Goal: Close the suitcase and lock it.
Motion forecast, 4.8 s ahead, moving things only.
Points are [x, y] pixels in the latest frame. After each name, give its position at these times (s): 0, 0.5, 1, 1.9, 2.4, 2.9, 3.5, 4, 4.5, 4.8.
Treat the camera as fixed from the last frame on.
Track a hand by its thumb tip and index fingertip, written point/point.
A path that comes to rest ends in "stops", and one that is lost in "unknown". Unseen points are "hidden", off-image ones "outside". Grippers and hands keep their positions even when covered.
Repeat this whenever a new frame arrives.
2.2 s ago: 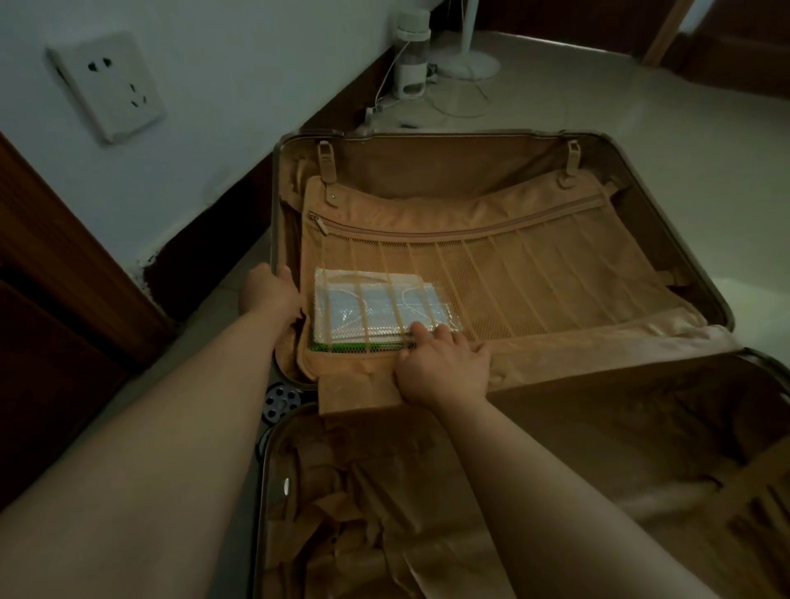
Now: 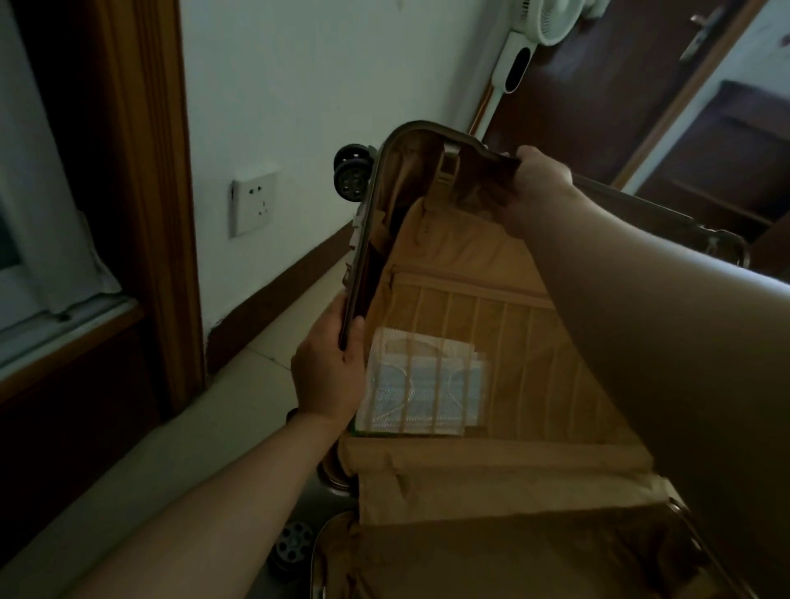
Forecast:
bronze hard-shell suitcase: [506, 408] [531, 421] [625, 430] outside [728, 463] [677, 453] [648, 482] [641, 493] [609, 481] [590, 470]
left hand: [355, 316]/[350, 285] [359, 312]/[342, 279] [434, 288]/[400, 247] [470, 121]/[514, 190] unknown

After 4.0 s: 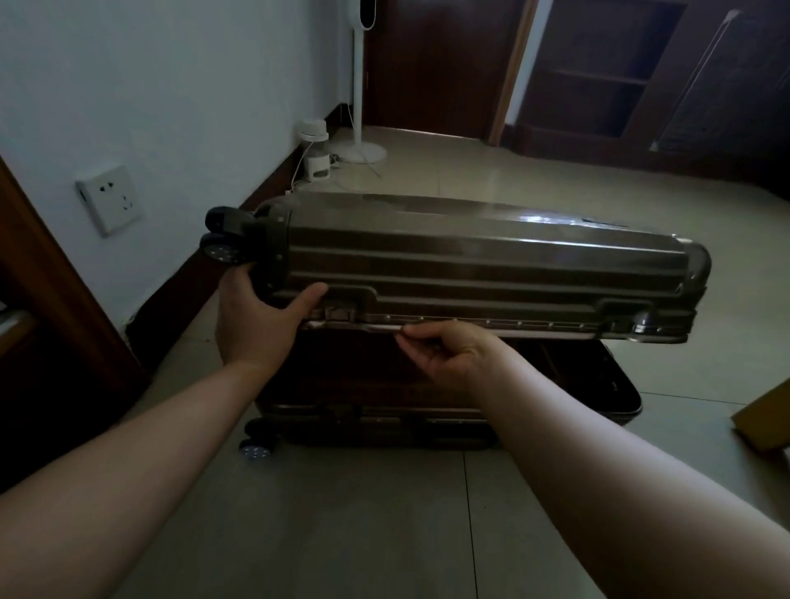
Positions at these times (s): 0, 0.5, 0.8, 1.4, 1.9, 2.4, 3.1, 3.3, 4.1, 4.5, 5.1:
bronze hard-shell suitcase: [463, 309] [459, 317] [449, 316] [449, 318] [449, 321] [446, 315] [430, 311] [428, 311] [430, 312] [433, 313] [424, 313]
left hand: [319, 281]/[264, 258] [316, 349]/[260, 312] [313, 364]/[263, 324] [315, 373]/[266, 334] [339, 376]/[272, 346] [494, 356]/[474, 278] [553, 366]/[536, 292] [544, 376]/[540, 304] [544, 386]/[548, 328] stops
right hand: [402, 334]/[403, 317] [403, 395]/[396, 391] [402, 406]/[391, 409] [401, 412]/[399, 427] [414, 409]/[410, 421] [470, 385]/[460, 398] [615, 393]/[611, 411] [614, 398]/[627, 392] [606, 424]/[615, 423] [585, 426]/[560, 426] [578, 410]/[564, 425]

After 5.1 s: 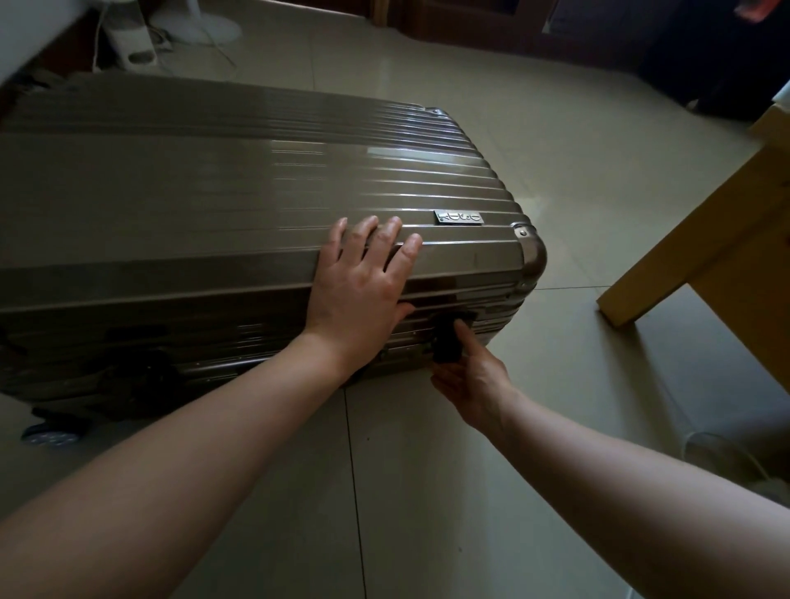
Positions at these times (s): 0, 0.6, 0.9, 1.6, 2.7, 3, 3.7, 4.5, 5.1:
bronze hard-shell suitcase: [247, 232] [251, 231] [253, 229] [251, 229] [255, 235] [255, 233] [266, 237] [268, 240] [275, 237]
left hand: [406, 304]/[406, 234] [408, 302]/[408, 232] [407, 301]/[406, 232] [407, 301]/[407, 233] [393, 302]/[395, 233] [394, 304]/[395, 238] [233, 314]/[238, 321] [134, 370]/[159, 367] [147, 363]/[167, 357]
right hand: [451, 323]/[441, 339] [452, 322]/[446, 335] [453, 316]/[443, 334] [450, 317]/[443, 335] [451, 318]/[446, 329] [453, 319]/[438, 327] [283, 312]/[269, 329] [165, 334]/[151, 230] [161, 349]/[163, 242]

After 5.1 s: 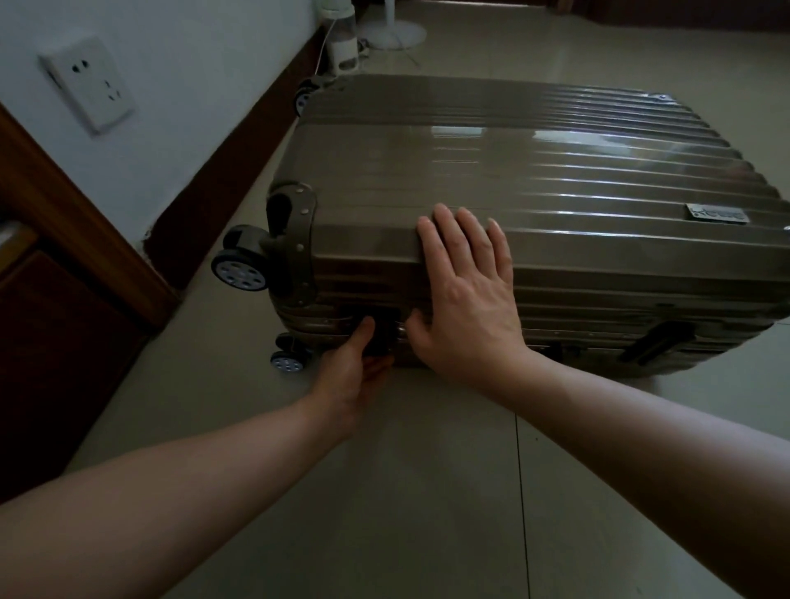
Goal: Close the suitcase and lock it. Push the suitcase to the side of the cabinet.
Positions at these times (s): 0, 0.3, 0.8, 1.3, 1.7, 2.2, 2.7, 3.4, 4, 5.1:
bronze hard-shell suitcase: [518, 222] [519, 224] [521, 222] [510, 212] [493, 212] [490, 207] [504, 216] [519, 211] [521, 213] outside
left hand: [375, 320]/[382, 318] [372, 322]/[380, 320] [409, 316]/[430, 326] [536, 216]/[545, 188] [578, 231]/[543, 192] [506, 235]/[471, 201] [711, 223]/[664, 174] [726, 235]/[679, 182] [740, 237]/[676, 181] unknown
right hand: [410, 309]/[427, 217] [411, 311]/[428, 218] [430, 304]/[435, 217] [599, 272]/[601, 207] [686, 255]/[749, 203] [680, 255]/[679, 230] [699, 271]/[666, 272] [658, 277]/[649, 280] [686, 263]/[661, 273] outside

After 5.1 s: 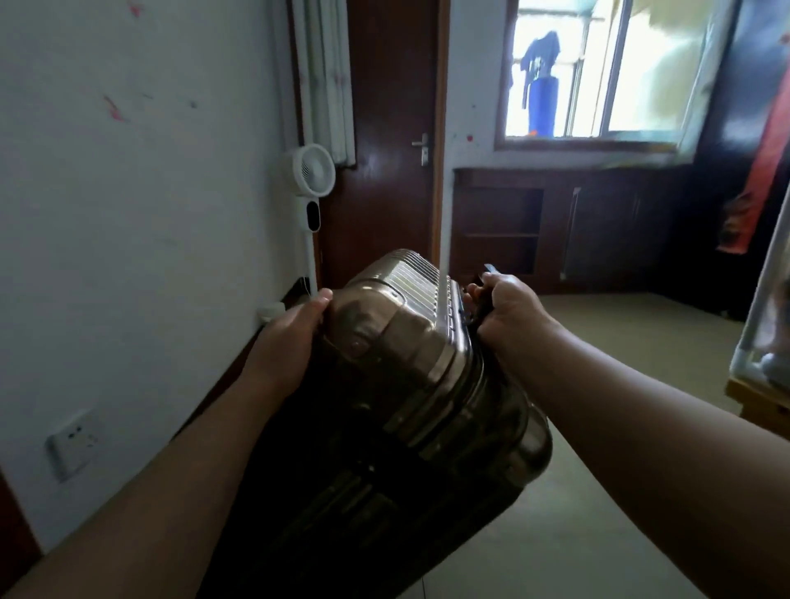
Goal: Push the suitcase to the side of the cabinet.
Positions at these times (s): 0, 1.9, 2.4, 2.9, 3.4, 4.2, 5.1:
bronze hard-shell suitcase: [377, 432] [364, 380] [381, 386] [364, 376] [366, 352] [374, 264] [385, 241]
left hand: [334, 285]/[345, 309] [253, 270]/[281, 282] [359, 256]/[338, 252] [335, 256]/[327, 259] [339, 245]/[334, 244] [347, 241]/[336, 236] [357, 238]/[355, 233]
right hand: [478, 279]/[476, 277] [386, 246]/[391, 249] [370, 255]/[407, 248] [353, 247]/[388, 246] [365, 241]/[396, 238] [368, 243]/[405, 229] [370, 234]/[409, 224]

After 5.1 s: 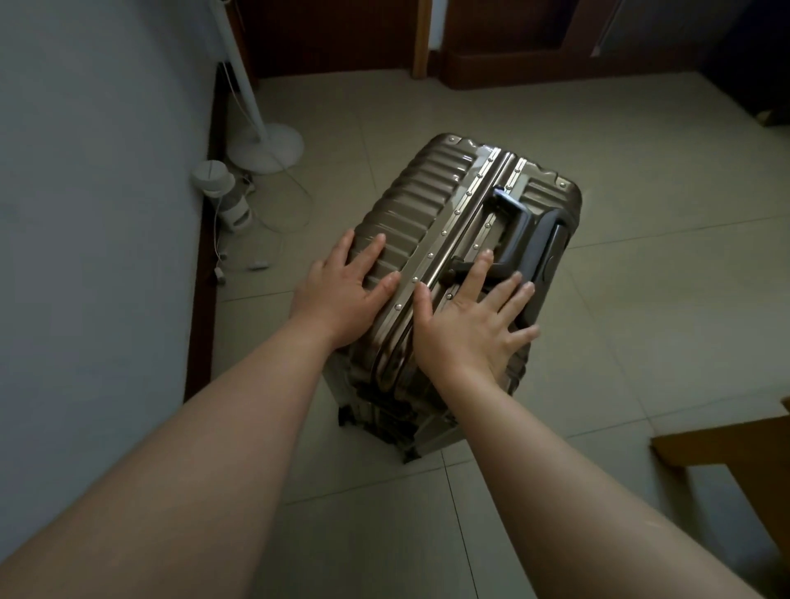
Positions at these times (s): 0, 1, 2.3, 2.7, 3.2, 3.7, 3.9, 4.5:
bronze hard-shell suitcase: [447, 284] [508, 145] [648, 50] [681, 31] [720, 13] outside outside outside
left hand: [394, 272]/[380, 231] [474, 144]/[462, 121] [626, 48]/[612, 35] [661, 31]/[650, 15] [703, 11]/outside outside outside outside
right hand: [424, 280]/[491, 248] [493, 152]/[549, 133] [642, 50]/[687, 36] [676, 33]/[719, 22] [719, 13]/[758, 2] outside outside outside

